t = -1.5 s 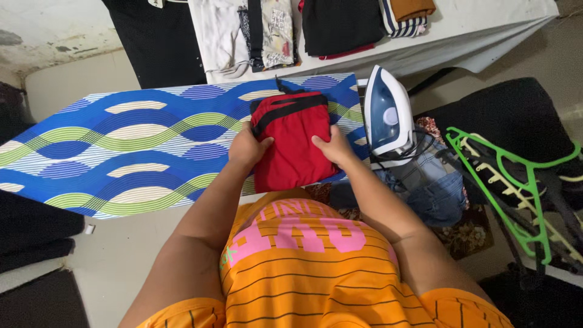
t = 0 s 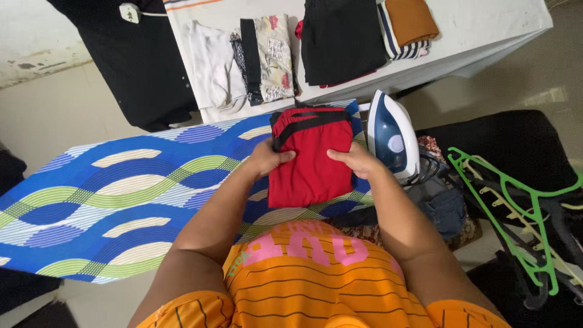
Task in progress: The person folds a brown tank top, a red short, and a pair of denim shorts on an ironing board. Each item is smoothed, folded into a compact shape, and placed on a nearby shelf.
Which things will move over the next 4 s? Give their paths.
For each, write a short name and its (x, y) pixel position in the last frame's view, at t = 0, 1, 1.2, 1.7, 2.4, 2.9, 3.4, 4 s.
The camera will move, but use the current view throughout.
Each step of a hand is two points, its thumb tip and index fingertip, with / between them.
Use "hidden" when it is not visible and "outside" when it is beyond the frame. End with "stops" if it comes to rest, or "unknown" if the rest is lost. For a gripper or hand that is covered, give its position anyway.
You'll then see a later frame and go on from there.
red shorts with black trim: (312, 155) (344, 15) (342, 16) (349, 49) stops
blue denim shorts: (437, 205) (437, 205) (437, 205) (437, 205) (437, 205) (433, 214) (439, 235) outside
beige plastic hanger: hidden hidden hidden hidden hidden (458, 211) (464, 236) (530, 317)
left hand: (294, 155)/(286, 145) (318, 40)/(303, 24) (320, 41)/(299, 20) (347, 178)/(360, 149) (394, 214)/(402, 188) (395, 210)/(405, 185) (391, 208)/(401, 184) (377, 224)/(388, 183)
right hand: (330, 154)/(327, 144) (380, 39)/(398, 17) (380, 46)/(399, 21) (349, 177)/(358, 159) (456, 221)/(474, 219) (438, 227)/(447, 228) (452, 264)/(461, 267) outside

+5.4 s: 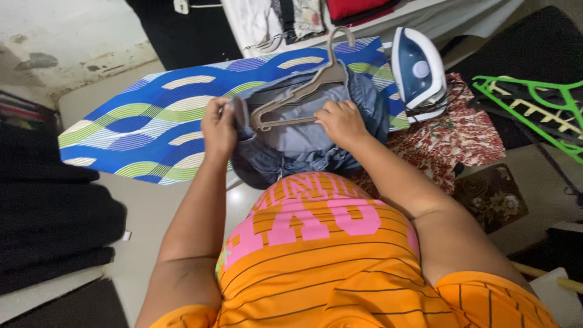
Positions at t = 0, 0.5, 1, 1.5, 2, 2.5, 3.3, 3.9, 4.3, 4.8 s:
blue denim shorts: (305, 128) (318, 136) (331, 128) (334, 127) (344, 121) (319, 90) (285, 93) (276, 97) (265, 109) (267, 109)
beige plastic hanger: (314, 89) (488, 38) outside outside (403, 51) stops
left hand: (230, 107)/(231, 104) (273, 93)/(276, 90) (286, 88)/(284, 90) (289, 88)/(288, 88) (290, 91)/(291, 89) (233, 70)/(233, 66) (267, 140)/(259, 127) (253, 100)/(245, 94) (270, 135)/(254, 121) (268, 127)/(261, 127)
right hand: (318, 122)/(319, 117) (372, 89)/(372, 80) outside (566, 111)/(561, 107) (388, 128)/(397, 118) (393, 52)/(392, 36) (338, 62)/(336, 46) (342, 72)/(337, 62) (294, 121)/(288, 103) (298, 115)/(296, 107)

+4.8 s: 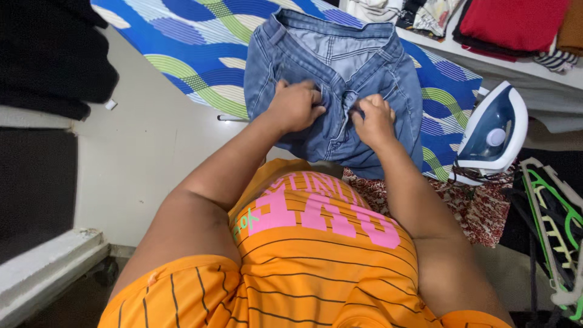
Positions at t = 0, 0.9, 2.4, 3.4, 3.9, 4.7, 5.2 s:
left hand: (321, 113)/(312, 106) (329, 116)/(327, 90) (340, 105)/(338, 102) (337, 112)/(335, 102) (339, 117)/(332, 108) (336, 96)/(332, 106) (317, 122)/(312, 90)
right hand: (353, 116)/(357, 106) (359, 111)/(342, 92) (350, 112)/(351, 99) (346, 109)/(348, 104) (345, 112)/(347, 108) (335, 111)/(343, 99) (359, 111)/(356, 80)

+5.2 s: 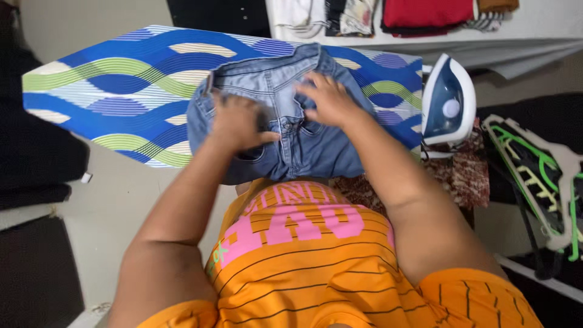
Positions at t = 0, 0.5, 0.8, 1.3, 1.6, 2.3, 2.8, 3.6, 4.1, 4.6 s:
blue denim shorts: (284, 118) (282, 132) (306, 136) (345, 179) (350, 174) hidden hidden (322, 54) (301, 88) (286, 127)
left hand: (274, 141)/(259, 113) (207, 126)/(188, 109) (178, 85)/(134, 72) (154, 94)/(84, 26) (214, 55)/(208, 20) unknown
right hand: (309, 117)/(296, 90) (351, 104)/(355, 83) (436, 122)/(471, 97) (560, 171)/outside (577, 140)/outside unknown

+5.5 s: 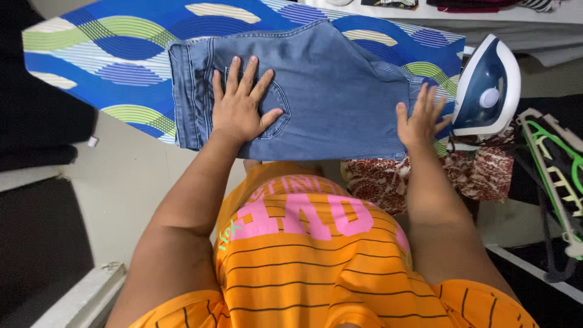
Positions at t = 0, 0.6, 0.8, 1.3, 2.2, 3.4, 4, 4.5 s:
blue denim shorts: (299, 96) (298, 98) (294, 106) (295, 110) (299, 109) (291, 102) (291, 103) (286, 106)
left hand: (282, 113)/(270, 71) (287, 76)/(279, 68) (297, 98)/(290, 74) (329, 95)/(320, 79) (321, 68)/(307, 63) (264, 99)/(244, 56) (264, 101)/(242, 57) (341, 124)/(331, 82)
right hand: (396, 103)/(425, 80) (360, 74)/(366, 46) (370, 82)/(364, 71) (396, 103)/(408, 83) (423, 84)/(431, 76) (298, 113)/(311, 72) (340, 116)/(362, 84) (385, 122)/(415, 114)

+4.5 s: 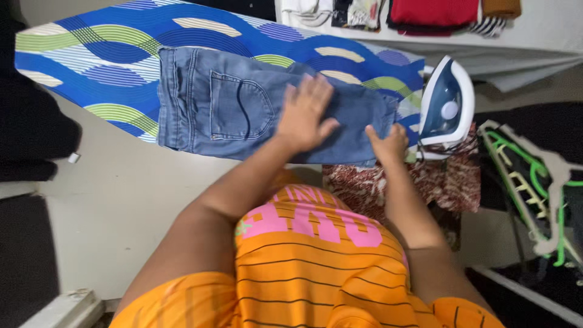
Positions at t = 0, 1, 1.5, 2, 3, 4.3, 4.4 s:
blue denim shorts: (278, 108) (267, 116) (271, 110) (258, 112) (261, 110) (235, 111) (231, 113)
left hand: (329, 123)/(322, 83) (311, 117)/(305, 106) (308, 124)/(305, 120) (299, 147)/(286, 125) (328, 128)/(299, 96) (208, 148)/(214, 136) (198, 146)/(208, 135)
right hand: (369, 127)/(396, 122) (330, 134)/(326, 106) (311, 146)/(305, 108) (328, 114)/(330, 85) (336, 127)/(339, 107) (267, 76)/(271, 49) (268, 89)/(270, 68)

